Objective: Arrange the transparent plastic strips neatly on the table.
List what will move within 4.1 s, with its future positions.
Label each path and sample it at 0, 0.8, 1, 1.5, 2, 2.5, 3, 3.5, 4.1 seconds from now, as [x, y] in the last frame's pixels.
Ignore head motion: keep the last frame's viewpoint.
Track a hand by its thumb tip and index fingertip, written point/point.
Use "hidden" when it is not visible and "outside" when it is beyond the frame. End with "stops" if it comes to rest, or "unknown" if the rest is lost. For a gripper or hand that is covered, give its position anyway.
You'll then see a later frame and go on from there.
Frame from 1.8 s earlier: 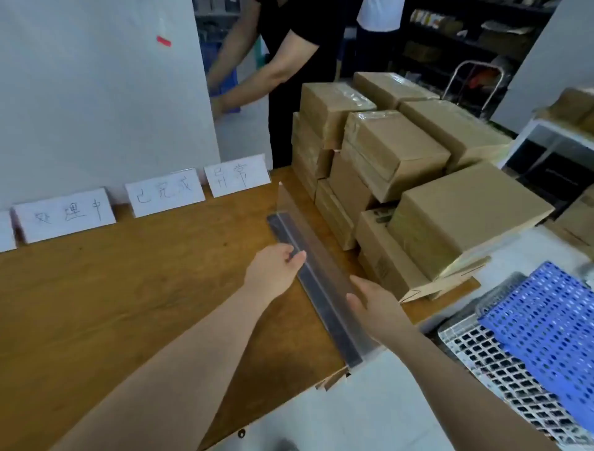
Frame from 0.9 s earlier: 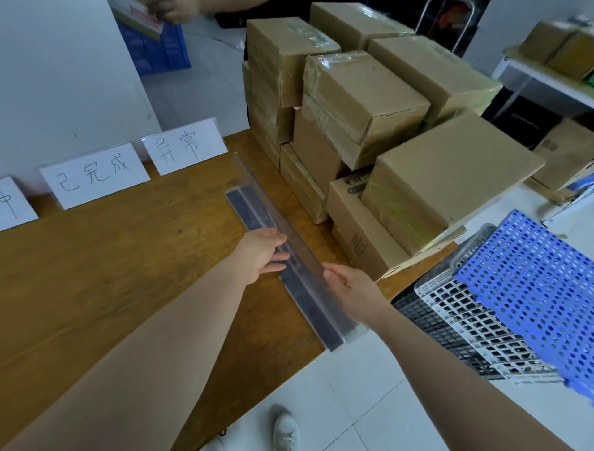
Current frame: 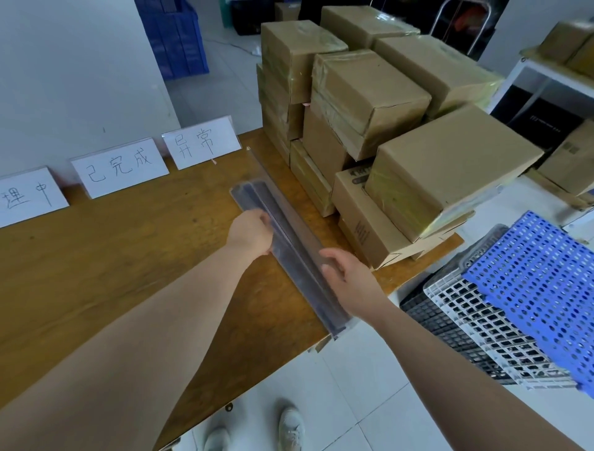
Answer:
transparent plastic strip with dark base: [286, 259] [271, 273] [266, 276] [205, 297] [122, 333] outside outside outside outside
transparent plastic strip with dark base: hidden [297, 255] [295, 257] [276, 265] [221, 278] [82, 352] outside outside outside
left hand: [264, 225]/[268, 211] [261, 240]/[264, 227] [259, 244]/[262, 236] [186, 269]/[190, 270] [55, 321]/[57, 327] outside outside outside outside
right hand: [321, 265]/[316, 249] [328, 266]/[318, 257] [321, 266]/[319, 260] [314, 266]/[313, 285] [251, 270]/[251, 284] [126, 333]/[128, 364] [41, 360]/[33, 400] outside outside

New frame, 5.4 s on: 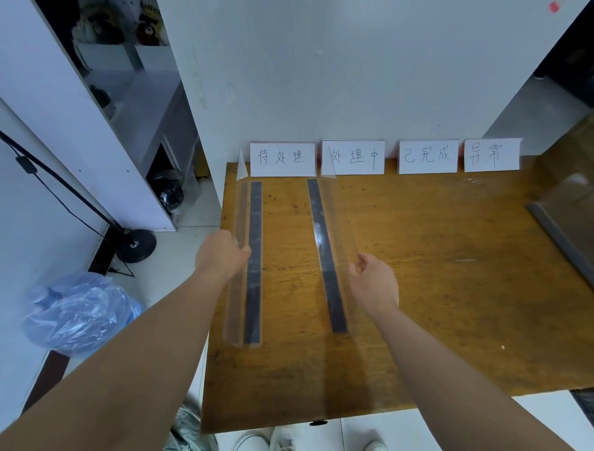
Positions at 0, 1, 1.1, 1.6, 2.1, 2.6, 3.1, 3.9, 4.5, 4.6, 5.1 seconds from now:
transparent plastic strip with dark base: [566, 240] [566, 240] [566, 240] [566, 240] [566, 240] [566, 240] [566, 240] [590, 281] [580, 281] [581, 285] [549, 294]
left hand: [245, 242]/[235, 256] [323, 219]/[300, 189] [358, 221]/[337, 188] outside/[580, 220] outside outside outside outside outside outside outside
right hand: [354, 261]/[357, 260] [426, 248]/[443, 229] [464, 256]/[482, 238] outside outside outside outside outside outside outside outside

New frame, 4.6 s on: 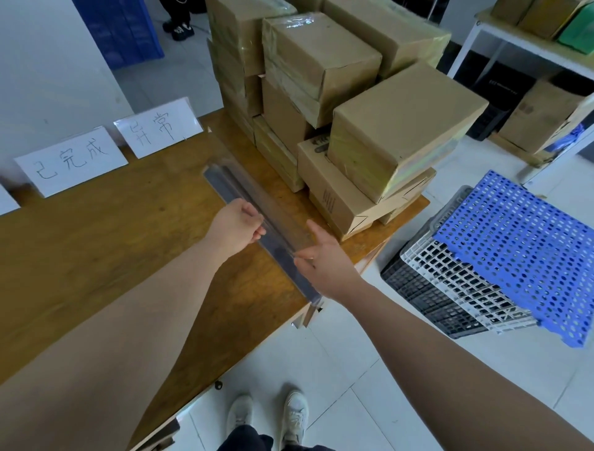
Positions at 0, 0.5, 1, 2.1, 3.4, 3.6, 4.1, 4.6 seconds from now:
transparent plastic strip with dark base: [262, 234] [244, 256] [240, 256] [227, 260] [60, 307] [44, 310] [32, 308] [31, 304]
left hand: [260, 214]/[258, 217] [246, 217]/[244, 231] [242, 224]/[231, 225] [222, 227]/[212, 225] outside outside outside outside
right hand: [295, 257]/[289, 267] [307, 249]/[299, 251] [316, 250]/[307, 232] [287, 251]/[286, 247] [50, 315]/[45, 344] [19, 332]/[17, 357] outside outside/[6, 336]

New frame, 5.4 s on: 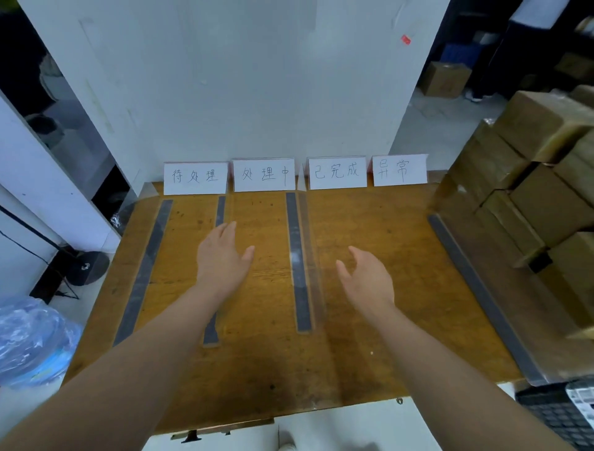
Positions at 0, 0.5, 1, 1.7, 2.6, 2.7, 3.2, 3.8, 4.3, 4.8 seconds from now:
transparent plastic strip with dark base: [487, 293] [487, 293] [487, 293] [499, 293] [506, 294] [504, 295] [444, 285] [407, 254] stops
left hand: [252, 243]/[231, 218] [390, 244]/[375, 221] [534, 276]/[504, 266] [544, 298]/[520, 283] [510, 287]/[491, 274] [496, 285]/[476, 272] [383, 260]/[366, 240] [329, 249]/[316, 228] [322, 250]/[306, 228] [332, 242]/[310, 222]
right hand: [340, 258]/[354, 242] [493, 291]/[500, 282] outside/[585, 328] outside/[580, 329] [552, 325]/[538, 333] [554, 321]/[547, 341] [494, 295]/[485, 314] [442, 269]/[432, 283] [441, 269]/[439, 286] [441, 268]/[442, 262]

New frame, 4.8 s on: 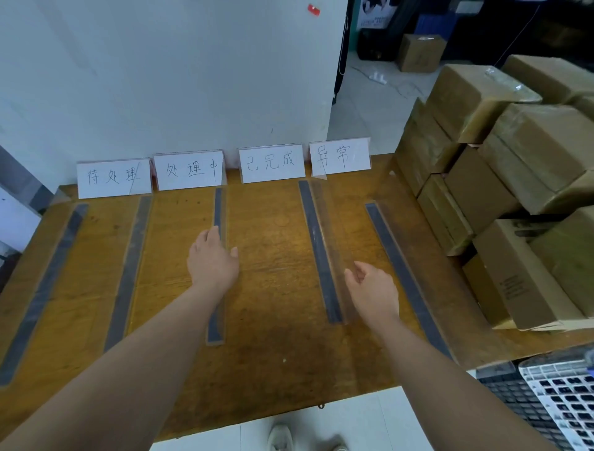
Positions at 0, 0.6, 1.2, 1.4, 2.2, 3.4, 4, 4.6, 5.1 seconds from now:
transparent plastic strip with dark base: [322, 251] [322, 251] [330, 248] [331, 249] [285, 240] [262, 231] [263, 229] [289, 174] [396, 199]
transparent plastic strip with dark base: [412, 279] [412, 279] [412, 279] [418, 282] [342, 269] [321, 252] stops
left hand: [234, 245]/[211, 225] [335, 244]/[318, 237] [346, 251]/[340, 250] [346, 251]/[343, 261] [284, 238]/[282, 247] [258, 231]/[258, 231] [260, 230]/[260, 230] [281, 172]/[287, 173] [386, 186]/[392, 188]
right hand: [348, 267]/[356, 258] [361, 280]/[349, 271] [436, 275]/[443, 251] [461, 292]/[456, 291] [374, 269]/[365, 273] [343, 261]/[342, 251] [338, 253]/[341, 245] [358, 230]/[362, 217] [422, 222]/[413, 212]

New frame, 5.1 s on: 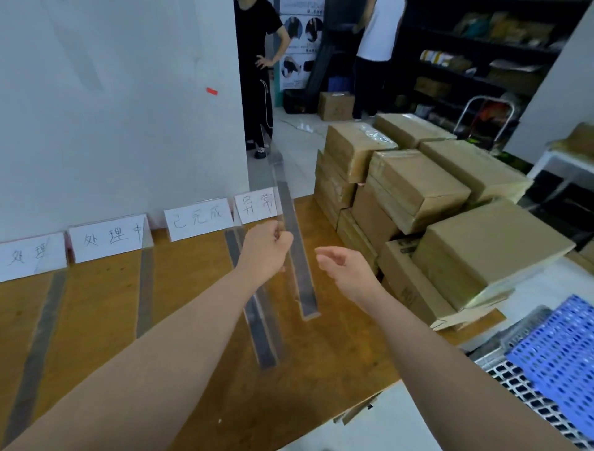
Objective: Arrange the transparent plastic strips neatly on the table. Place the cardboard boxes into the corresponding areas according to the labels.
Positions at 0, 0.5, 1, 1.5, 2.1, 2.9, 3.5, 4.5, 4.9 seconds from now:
transparent plastic strip with dark base: [293, 240] [340, 276] [355, 278] [352, 271] [344, 263] [342, 260] [347, 265] stops
left hand: [282, 230]/[289, 231] [325, 276]/[328, 279] [326, 279]/[320, 273] [275, 292]/[257, 274] [274, 291]/[267, 285] [273, 289]/[267, 282] [273, 289]/[256, 278] [376, 212]/[363, 196] [472, 241]/[437, 238]
right hand: [319, 256]/[314, 248] [356, 283]/[349, 280] [361, 298]/[354, 284] [369, 281]/[358, 272] [361, 268]/[356, 260] [362, 262]/[356, 258] [360, 264]/[360, 256] [443, 208]/[443, 186] [551, 225]/[553, 217]

